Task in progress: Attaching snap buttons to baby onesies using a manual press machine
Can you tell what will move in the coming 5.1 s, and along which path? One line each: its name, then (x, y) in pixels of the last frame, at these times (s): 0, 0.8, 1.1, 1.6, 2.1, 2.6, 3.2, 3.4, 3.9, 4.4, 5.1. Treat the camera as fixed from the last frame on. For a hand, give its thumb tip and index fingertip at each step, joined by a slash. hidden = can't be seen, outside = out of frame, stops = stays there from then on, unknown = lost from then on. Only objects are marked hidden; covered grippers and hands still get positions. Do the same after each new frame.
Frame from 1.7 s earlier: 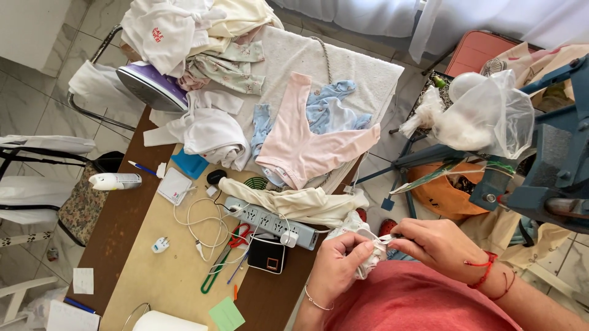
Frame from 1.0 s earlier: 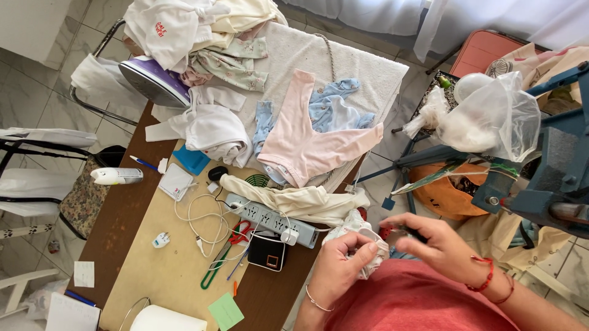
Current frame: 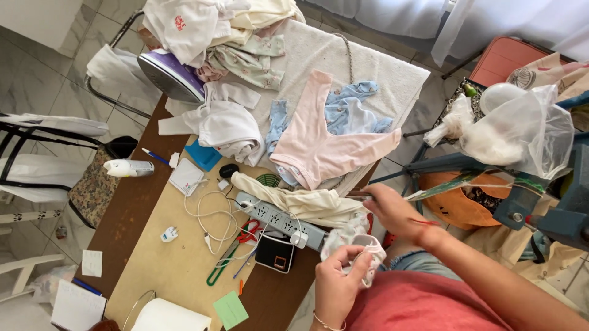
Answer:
pale green floral baby onesie with pink trim: (354, 248) (478, 252) (504, 235) (521, 254) (519, 264) (514, 262) (503, 252) (502, 252) (511, 252) (505, 229) (498, 226)
dark green thread snips: (358, 196) (335, 183) stops
left hand: (371, 257)/(369, 255) (500, 244)/(493, 245) (530, 247)/(521, 252) (537, 260)/(530, 264) (525, 254)/(528, 259) (526, 250)/(524, 255) (512, 241)/(512, 245) (512, 241)/(515, 241) (521, 239)/(521, 241) (529, 225)/(520, 227) (525, 211)/(514, 215)
right hand: (366, 203)/(361, 197) (500, 253)/(493, 248) outside outside outside outside (525, 229)/(523, 212) (526, 230)/(525, 217) (532, 240)/(522, 234) (518, 241)/(515, 232) (523, 236)/(517, 218)

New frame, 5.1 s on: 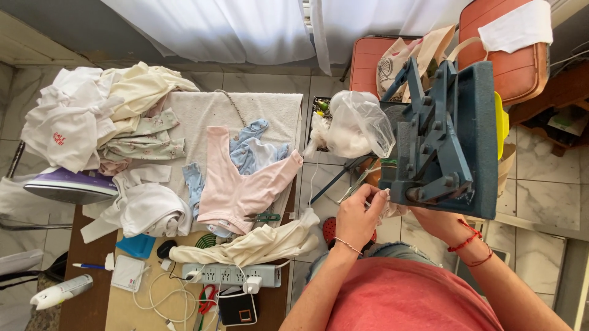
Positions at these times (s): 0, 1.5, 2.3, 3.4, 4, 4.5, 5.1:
pale green floral baby onesie with pink trim: (387, 206) (351, 194) (414, 244) (417, 253) (416, 250) (416, 248) (411, 246)
left hand: (383, 193)/(383, 197) (381, 201)/(381, 207) (388, 225)/(382, 238) (407, 239)/(411, 241) (403, 237)/(406, 241) (404, 235)/(406, 239) (399, 232)/(402, 236)
right hand: (416, 202)/(405, 189) (421, 211)/(404, 201) (437, 213)/(433, 216) (429, 160)/(429, 163) (408, 200)/(398, 184) (464, 145)/(460, 142) (458, 132)/(458, 137)

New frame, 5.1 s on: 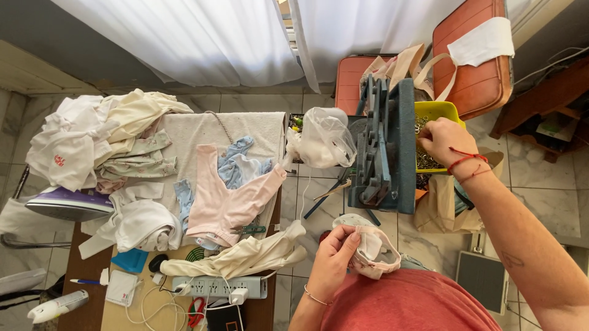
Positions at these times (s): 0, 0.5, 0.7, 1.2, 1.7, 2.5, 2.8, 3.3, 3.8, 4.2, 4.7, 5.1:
pale green floral baby onesie with pink trim: (370, 246) (361, 242) (358, 240) (359, 241) (366, 229) (356, 212) (353, 212) (361, 214) (354, 271) (389, 270) (383, 272) (392, 273)
left hand: (358, 234)/(363, 238) (353, 229)/(357, 232) (352, 226)/(355, 229) (351, 226)/(355, 229) (349, 208)/(352, 211) (349, 197)/(349, 202) (346, 197)/(347, 204) (350, 198)/(349, 203) (356, 238)/(353, 241) (378, 260)/(376, 262) (395, 283)/(395, 284) (412, 312)/(382, 272)
right hand: (420, 140)/(421, 145) (419, 150)/(420, 152) (401, 171)/(402, 172) (385, 199)/(378, 190) (365, 206)/(362, 209) (377, 200)/(366, 197) (378, 207)/(366, 198) (368, 203)/(371, 204) (372, 278)/(373, 270) (402, 300)/(394, 290) (406, 275)/(397, 261) (415, 270)/(403, 274)

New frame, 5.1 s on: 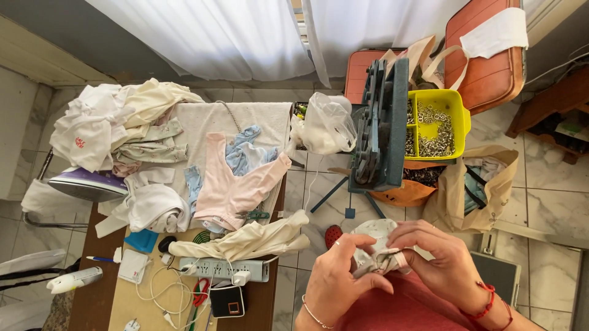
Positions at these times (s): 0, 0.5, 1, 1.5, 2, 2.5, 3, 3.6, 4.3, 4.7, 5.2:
pale green floral baby onesie with pink trim: (379, 248) (367, 254) (387, 282) (390, 291) (386, 283) (379, 237) (371, 274) (394, 280) (366, 236) (378, 241) (363, 246)
left hand: (395, 283)/(369, 246) (369, 285)/(357, 273) (324, 290)/(326, 308) (347, 250)/(348, 260) (322, 248)/(318, 255) (287, 248)/(280, 229) (328, 307)/(348, 295) (383, 279)/(396, 254) (353, 247)/(354, 251) (352, 249)/(352, 251) (335, 253)/(332, 248)
right hand: (402, 247)/(390, 249) (393, 277)/(381, 238) (438, 308)/(465, 323) (390, 255)/(398, 261) (419, 242)/(422, 243) (466, 274)/(452, 243) (433, 308)/(419, 298) (388, 274)/(424, 256) (412, 260)/(409, 233) (474, 226)/(470, 226) (420, 251)/(411, 240)

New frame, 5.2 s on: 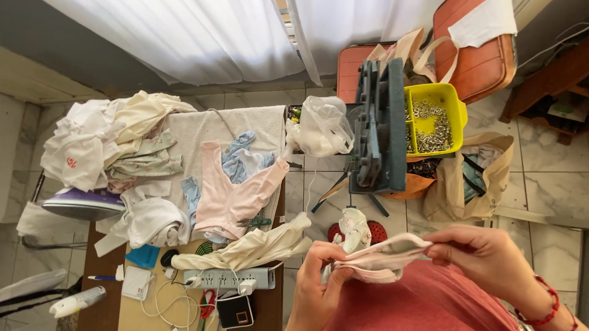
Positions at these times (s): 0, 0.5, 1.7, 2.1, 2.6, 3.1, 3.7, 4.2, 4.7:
pale green floral baby onesie with pink trim: (373, 253) (320, 276) outside (227, 326) (225, 316) (231, 319) (235, 319) (236, 320) (243, 319)
dark green thread snips: (257, 222) (257, 222) (254, 222) (256, 243) (275, 275) (282, 271) (284, 275) (275, 252) (274, 213)
left hand: (345, 264)/(342, 259) (316, 284)/(327, 272) (229, 323)/(229, 322) (230, 313)/(232, 314) (234, 301)/(233, 299) (240, 301)/(240, 300) (245, 301)/(246, 300) (244, 302)/(246, 300) (255, 307)/(256, 307)
right hand: (430, 253)/(420, 242) (355, 243)/(355, 257) (261, 223)/(258, 214) (258, 247)/(252, 244) (277, 272)/(286, 281) (276, 280)/(283, 279) (282, 288)/(288, 272) (271, 259)/(273, 259) (272, 217)/(278, 216)

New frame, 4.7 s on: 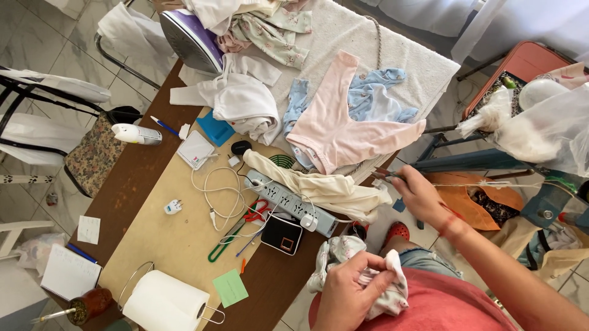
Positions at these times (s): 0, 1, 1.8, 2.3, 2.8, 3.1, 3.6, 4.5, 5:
pale green floral baby onesie with pink trim: (366, 274) (414, 296) (432, 305) (482, 302) (522, 320) outside outside outside outside
dark green thread snips: (387, 175) (350, 144) stops
left hand: (394, 274)/(388, 273) (440, 299)/(431, 298) (469, 327)/(458, 324) outside/(493, 309) outside outside outside outside outside
right hand: (393, 179)/(396, 182) (421, 205)/(422, 204) (393, 187)/(394, 179) (534, 325)/(499, 304) outside outside outside outside outside

